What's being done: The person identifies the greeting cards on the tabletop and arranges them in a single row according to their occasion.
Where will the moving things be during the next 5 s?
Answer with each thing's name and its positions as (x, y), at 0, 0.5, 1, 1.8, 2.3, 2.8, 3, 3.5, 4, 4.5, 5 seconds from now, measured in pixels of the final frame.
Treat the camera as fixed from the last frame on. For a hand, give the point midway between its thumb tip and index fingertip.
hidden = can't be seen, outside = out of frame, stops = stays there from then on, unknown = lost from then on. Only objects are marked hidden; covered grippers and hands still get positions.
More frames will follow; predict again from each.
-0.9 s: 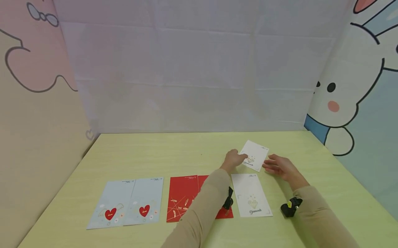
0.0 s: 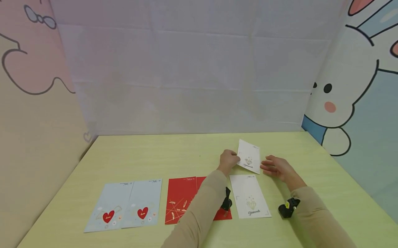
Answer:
white greeting card with gold diamond: (249, 156) (251, 154) (260, 154) (270, 164) (279, 174) (283, 183) (282, 187) (280, 192) stops
left hand: (237, 157) (244, 155) (249, 153) (256, 160) (265, 169) (268, 187) (266, 194) (264, 199) stops
right hand: (266, 157) (265, 157) (269, 157) (281, 161) (288, 170) (292, 178) (291, 182) (289, 187) stops

